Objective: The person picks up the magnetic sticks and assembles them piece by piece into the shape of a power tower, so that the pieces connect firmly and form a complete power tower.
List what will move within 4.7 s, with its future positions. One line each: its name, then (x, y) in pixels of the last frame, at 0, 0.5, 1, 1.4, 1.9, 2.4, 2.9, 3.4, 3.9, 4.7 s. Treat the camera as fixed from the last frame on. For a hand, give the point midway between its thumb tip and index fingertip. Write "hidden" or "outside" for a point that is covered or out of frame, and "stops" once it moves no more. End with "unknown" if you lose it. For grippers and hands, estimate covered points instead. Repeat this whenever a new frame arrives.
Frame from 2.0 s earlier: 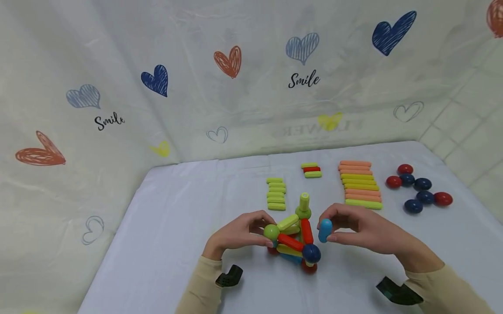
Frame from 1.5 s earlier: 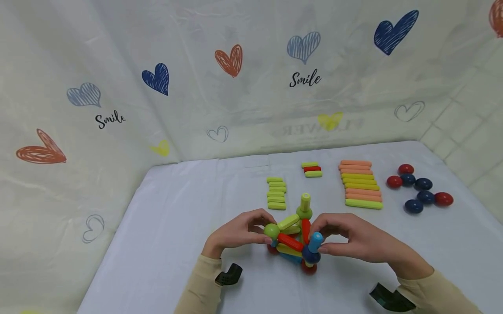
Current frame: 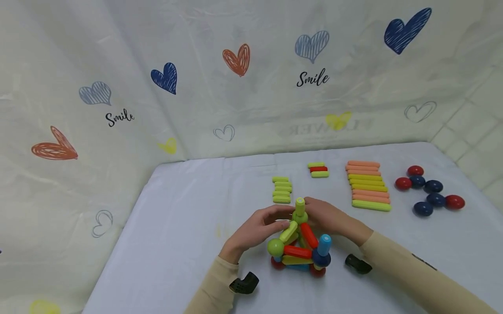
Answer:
magnetic stick and ball tower: (298, 247) (299, 248) (296, 235) stops
short blue stick: (325, 244) (324, 246) (310, 201) (298, 195) (298, 195) (298, 195) (298, 195) (302, 195) stops
short lime green stick: (304, 232) (341, 277) (331, 250) (320, 230) (314, 235) stops
left hand: (298, 217) (301, 217) (284, 223) (277, 227) stops
right hand: (306, 222) (347, 276) (336, 253) (329, 235) (321, 237) (320, 237) (306, 202) (307, 204) (321, 196) (427, 218)

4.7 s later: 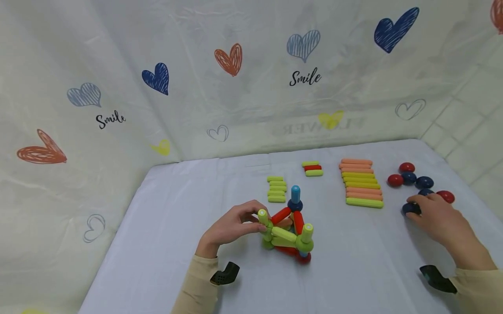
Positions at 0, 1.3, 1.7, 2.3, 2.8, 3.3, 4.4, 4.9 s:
short lime green stick: (307, 233) (307, 233) (307, 233) (307, 233) (307, 233) (307, 233) (307, 233) (316, 238)
dark blue ball: (411, 208) (297, 181) (298, 182) (298, 182) (298, 182) (298, 182) (298, 182) (295, 185)
dark blue ball: (425, 193) (425, 193) (425, 193) (415, 202) (342, 204) (312, 221) (312, 221) (321, 223)
red ball: (446, 196) (446, 196) (446, 196) (446, 196) (446, 196) (446, 196) (442, 197) (436, 199)
left hand: (273, 225) (274, 225) (273, 226) (274, 226) (274, 226) (274, 226) (274, 226) (274, 236)
right hand: (419, 214) (307, 182) (376, 179) (422, 204) (348, 203) (319, 221) (449, 198) unknown

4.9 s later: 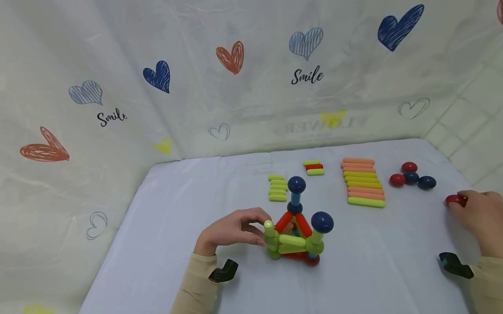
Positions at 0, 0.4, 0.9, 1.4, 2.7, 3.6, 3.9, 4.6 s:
magnetic stick and ball tower: (294, 235) (298, 239) (298, 239) (306, 231) (307, 230) (307, 230) (307, 230) hidden
short blue stick: (296, 199) (295, 202) (295, 203) (283, 213) stops
short lime green stick: (317, 237) (322, 239) (323, 238) (321, 199) stops
dark blue ball: (296, 185) (296, 188) (296, 188) (281, 200) stops
dark blue ball: (322, 222) (328, 223) (328, 223) (321, 184) stops
red ball: (438, 200) (433, 201) (342, 285) (335, 248) (331, 232) stops
long lime green stick: (366, 201) (366, 201) (366, 201) (366, 201) (366, 201) (363, 206) (354, 213) (327, 208)
left hand: (275, 235) (290, 207) (305, 210) (296, 222) (295, 213) (295, 219) (293, 219) unknown

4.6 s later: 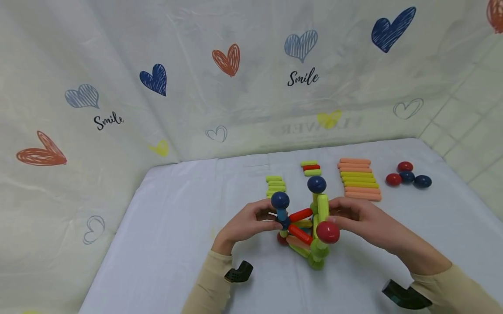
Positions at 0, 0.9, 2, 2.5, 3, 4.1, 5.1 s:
short blue stick: (281, 214) (281, 214) (281, 214) (283, 222) (317, 241) stops
short lime green stick: (315, 199) hidden hidden (303, 192) (289, 205) stops
dark blue ball: (281, 201) (281, 201) (281, 201) (279, 209) (319, 229) stops
dark blue ball: (317, 184) (317, 184) (317, 184) (303, 180) (289, 192) stops
red ball: (328, 232) (328, 232) (328, 232) (336, 213) (336, 186) stops
long lime green stick: (323, 208) (319, 214) (319, 214) (314, 207) stops
long peach stick: (362, 190) (362, 190) (362, 190) (362, 190) (362, 190) (335, 216) (329, 204)
right hand: (331, 214) (337, 211) (347, 262) (336, 258) (358, 211) (343, 217) (358, 206)

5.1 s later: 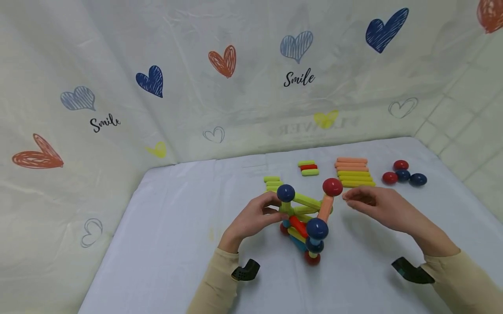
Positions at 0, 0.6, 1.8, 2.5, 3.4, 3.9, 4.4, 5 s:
magnetic stick and ball tower: (307, 223) (306, 223) (316, 214) (315, 217) (315, 217) (307, 222) (297, 230) (296, 231)
short blue stick: (315, 241) (315, 241) (315, 241) (315, 241) hidden hidden (301, 199) (293, 202)
short lime green stick: (286, 206) (286, 206) (286, 206) (286, 206) (286, 206) (321, 234) (317, 239) (318, 241)
dark blue ball: (317, 229) (317, 229) (317, 229) (317, 229) (317, 229) (332, 183) (305, 186) (295, 188)
dark blue ball: (286, 193) (286, 193) (286, 193) (286, 193) (286, 193) (324, 221) (319, 226) (320, 227)
red ball: (332, 187) (332, 187) (332, 187) (332, 187) (332, 187) (284, 191) (268, 213) (267, 226)
long lime green stick: (307, 201) (307, 201) (307, 201) (307, 201) (307, 201) (303, 217) (294, 230) (294, 236)
long peach stick: (325, 208) (325, 208) (325, 208) (325, 208) (325, 208) (308, 199) (289, 210) (282, 217)
long peach stick: hidden (350, 234) (349, 221) (343, 206) (339, 202) (328, 202) (310, 206) (304, 213)
left hand: (294, 212) (294, 212) (301, 204) (300, 201) (301, 203) (296, 212) (283, 228) unknown
right hand: (354, 204) (360, 242) (357, 225) (350, 209) (339, 214) (332, 216) (327, 206) (318, 179)

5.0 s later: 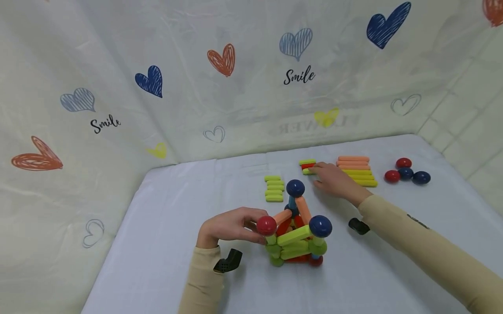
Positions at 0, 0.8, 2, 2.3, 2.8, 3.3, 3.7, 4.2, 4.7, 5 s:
short lime green stick: (308, 172) (315, 188) (312, 202) (307, 207) (307, 207) (307, 207) (307, 207) (307, 207) (307, 207) (303, 201)
short red stick: (307, 166) (307, 166) (307, 166) (307, 166) (307, 166) (307, 166) (306, 169) (313, 188) (339, 273) (330, 278)
right hand: (319, 178) (325, 191) (320, 199) (315, 203) (325, 185) (322, 174) (318, 175) (322, 192) (343, 271) (330, 277)

